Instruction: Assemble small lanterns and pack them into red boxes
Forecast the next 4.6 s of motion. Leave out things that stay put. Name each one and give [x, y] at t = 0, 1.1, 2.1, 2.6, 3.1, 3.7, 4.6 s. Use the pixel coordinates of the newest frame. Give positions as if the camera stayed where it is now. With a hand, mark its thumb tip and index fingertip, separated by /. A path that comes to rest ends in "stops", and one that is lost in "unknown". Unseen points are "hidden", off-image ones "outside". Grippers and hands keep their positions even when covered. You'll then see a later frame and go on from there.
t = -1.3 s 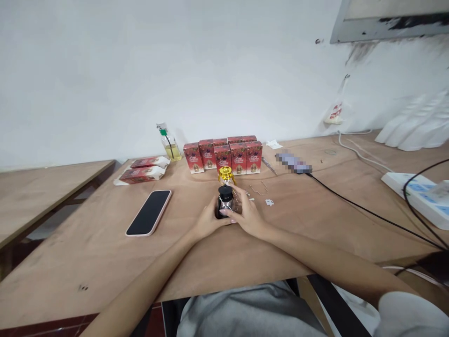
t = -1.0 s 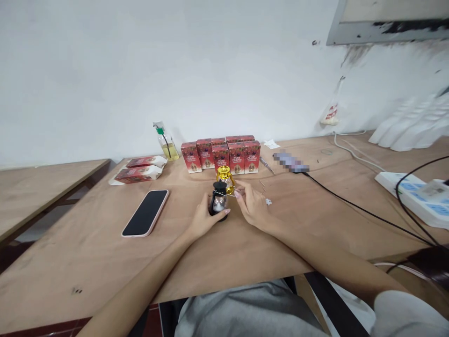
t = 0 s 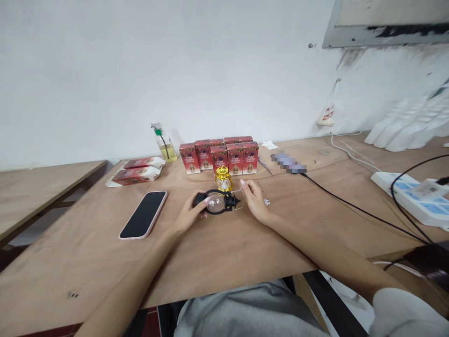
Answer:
small black lantern: [215, 202] [222, 208] [210, 201] [201, 195] [210, 205] [217, 212] [217, 210]
small white battery cover: hidden hidden hidden hidden [214, 205] [223, 211] [223, 210]
left hand: [212, 199]/[209, 199] [211, 198]/[218, 207] [202, 193]/[210, 197] [195, 190]/[194, 193] [215, 208]/[211, 195] [221, 214]/[222, 203] [224, 212]/[222, 200]
right hand: [241, 182]/[243, 193] [235, 188]/[240, 204] [259, 175]/[262, 177] [254, 178]/[255, 180] [229, 204]/[232, 206] [226, 213]/[226, 216] [226, 211]/[228, 215]

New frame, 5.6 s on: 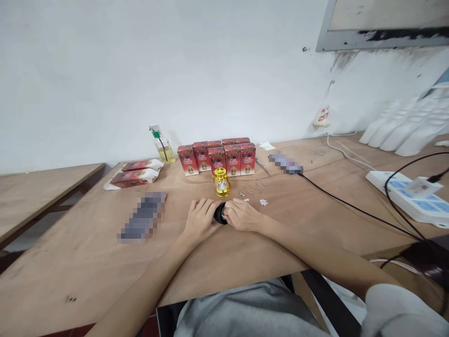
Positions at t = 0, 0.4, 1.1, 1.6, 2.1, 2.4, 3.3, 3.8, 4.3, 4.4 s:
small white battery pull tab: hidden [226, 208] [240, 201] [246, 200] stops
left hand: [223, 215]/[222, 203] [223, 214]/[219, 203] stops
right hand: [223, 215]/[226, 217] [227, 208]/[227, 210] [239, 200]/[244, 201] [244, 189]/[248, 197] [244, 189]/[249, 198] [244, 190]/[250, 197] [218, 217]/[228, 205] [214, 225]/[225, 208] stops

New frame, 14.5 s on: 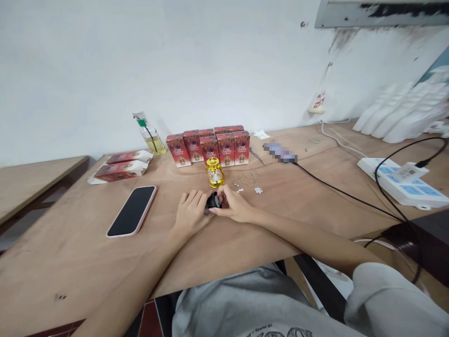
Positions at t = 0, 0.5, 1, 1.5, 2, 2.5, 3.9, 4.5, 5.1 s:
right hand: [210, 212]/[218, 199] [210, 212]/[219, 198] [210, 212]/[220, 198] [210, 212]/[219, 199] [211, 212]/[220, 199] [209, 211]/[216, 196] [209, 216]/[217, 199] [214, 205]/[225, 199] [265, 236]/[264, 227]

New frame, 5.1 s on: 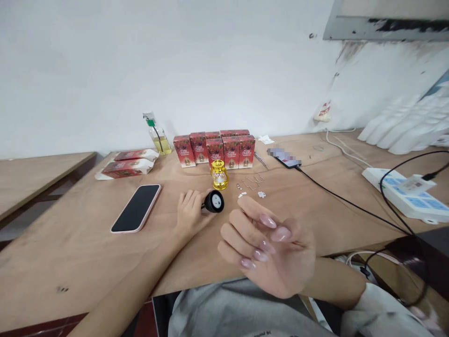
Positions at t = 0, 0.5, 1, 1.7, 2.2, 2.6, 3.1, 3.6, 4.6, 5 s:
small black lantern: [213, 201] [211, 203] [212, 202] [218, 208] [219, 211] [220, 211] [220, 211] [219, 206] [213, 201] [214, 204]
small white battery cover: [217, 201] [212, 203] [216, 202] [224, 207] [225, 212] [226, 212] [227, 211] [231, 208] [268, 197] [268, 197]
left hand: [211, 202]/[211, 193] [214, 205]/[209, 188] [207, 201]/[211, 188] [217, 214]/[225, 193] [221, 216]/[225, 195] [222, 216]/[225, 194] [222, 214]/[225, 193] [221, 211]/[221, 190] [216, 206]/[215, 189] [218, 209]/[217, 191]
right hand: [274, 237]/[271, 229] [221, 199]/[227, 186] [217, 199]/[213, 191] [224, 205]/[218, 201] [224, 209]/[219, 205] [225, 209]/[220, 205] [227, 208]/[225, 205] [232, 200]/[225, 194] [238, 186]/[239, 181] [219, 204]/[216, 195]

